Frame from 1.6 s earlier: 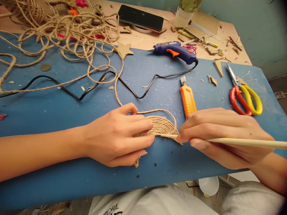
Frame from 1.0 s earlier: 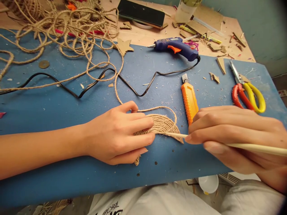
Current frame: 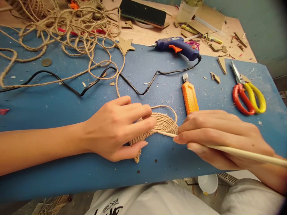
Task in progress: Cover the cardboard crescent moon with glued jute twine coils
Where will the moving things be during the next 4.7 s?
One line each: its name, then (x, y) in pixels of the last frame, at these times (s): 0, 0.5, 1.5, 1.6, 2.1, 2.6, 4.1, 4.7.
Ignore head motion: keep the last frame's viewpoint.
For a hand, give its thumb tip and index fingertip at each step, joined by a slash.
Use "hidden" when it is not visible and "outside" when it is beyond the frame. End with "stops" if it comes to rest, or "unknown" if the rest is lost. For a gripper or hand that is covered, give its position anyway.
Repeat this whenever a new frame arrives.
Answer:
twine-covered cardboard crescent: (155, 123) (151, 124) (151, 124) (150, 124) (150, 125) (149, 126) (152, 126) (162, 121)
long wooden stick: (224, 149) (218, 155) (219, 156) (216, 156) (210, 150) (211, 146) (254, 71) (223, 71)
left hand: (146, 137)/(152, 126) (141, 130)/(149, 122) (140, 131)/(146, 123) (140, 131)/(147, 123) (140, 131)/(146, 123) (140, 131)/(147, 122) (141, 138)/(150, 122) (147, 165)/(157, 123)
right hand: (187, 144)/(177, 141) (174, 141)/(171, 142) (177, 149)/(170, 145) (174, 147)/(169, 146) (172, 147)/(167, 143) (176, 147)/(169, 143) (221, 68)/(210, 66) (190, 145)/(177, 115)

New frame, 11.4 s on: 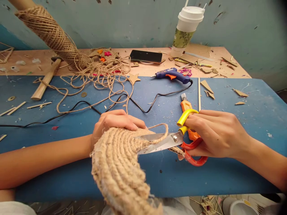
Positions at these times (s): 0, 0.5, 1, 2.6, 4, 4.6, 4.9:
twine-covered cardboard crescent: hidden hidden (121, 156) hidden (159, 172) stops
red and yellow scissors: (180, 137) (180, 137) (181, 137) (209, 115) (190, 113) stops
right hand: (181, 148)/(184, 130) (182, 148)/(184, 132) (183, 149)/(190, 132) (216, 132)/(208, 121) (187, 118)/(200, 102) (188, 117)/(202, 102) (187, 118)/(203, 101)

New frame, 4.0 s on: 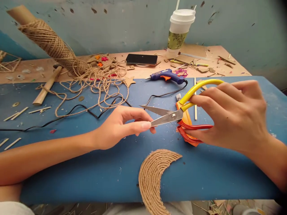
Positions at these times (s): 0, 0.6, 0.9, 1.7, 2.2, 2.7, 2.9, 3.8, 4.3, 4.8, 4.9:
red and yellow scissors: (182, 113) (181, 110) (181, 111) (188, 111) (190, 114) (189, 117) (187, 120) (189, 115) (190, 120) (187, 124) (187, 124)
left hand: (153, 123)/(154, 130) (150, 117)/(143, 125) (150, 120)/(147, 123) (148, 112)/(141, 117) (150, 129)/(146, 126) (152, 135)/(141, 129) (150, 138)/(139, 132) (148, 117)/(150, 112) (146, 135)/(145, 138) (143, 137)/(138, 143) (142, 137)/(137, 142)
right hand: (180, 119)/(191, 102) (181, 117)/(193, 101) (179, 118)/(194, 101) (187, 118)/(205, 105) (192, 118)/(207, 107) (183, 123)/(203, 111) (181, 126)/(201, 113) (183, 118)/(199, 106) (182, 127)/(198, 111) (180, 126)/(194, 113) (180, 126)/(194, 113)

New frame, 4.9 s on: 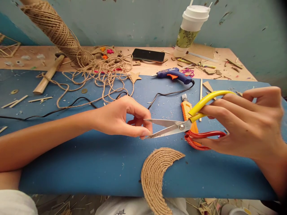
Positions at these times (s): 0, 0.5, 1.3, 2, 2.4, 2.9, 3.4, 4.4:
twine-covered cardboard crescent: (153, 173) (153, 173) (153, 173) (153, 173) (153, 173) (154, 132) (161, 102) (159, 122)
red and yellow scissors: (190, 124) (193, 126) (184, 122) (207, 85) (220, 90) (242, 98) stops
left hand: (148, 134)/(143, 139) (148, 133)/(145, 135) (167, 130)/(157, 129) (137, 70)/(124, 85) (152, 182)/(161, 135) (156, 157)/(151, 145) (145, 107)/(143, 116) (137, 104)/(147, 113)
right hand: (186, 126)/(202, 114) (189, 129)/(201, 114) (186, 125)/(197, 115) (206, 97)/(224, 86) unknown

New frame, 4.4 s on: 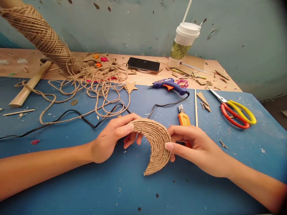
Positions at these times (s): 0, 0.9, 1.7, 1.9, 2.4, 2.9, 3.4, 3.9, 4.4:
twine-covered cardboard crescent: (158, 139) (163, 125) (156, 151) (154, 152) (153, 152) (150, 151) (149, 150) (152, 154) (152, 154)
left hand: (136, 124)/(145, 131) (149, 145)/(138, 149) (153, 154)/(145, 150) (151, 154)/(141, 152) (151, 154)/(142, 151) (151, 145)/(146, 144) (149, 145)/(140, 145) (148, 145)/(147, 148) (141, 131)/(135, 138)
right hand: (163, 151)/(166, 150) (168, 133)/(166, 129) (159, 149)/(154, 135) (157, 152)/(152, 139) (154, 150)/(150, 138) (153, 153)/(150, 141) (176, 110)/(176, 110) (181, 107)/(181, 106) (158, 142)/(157, 122)

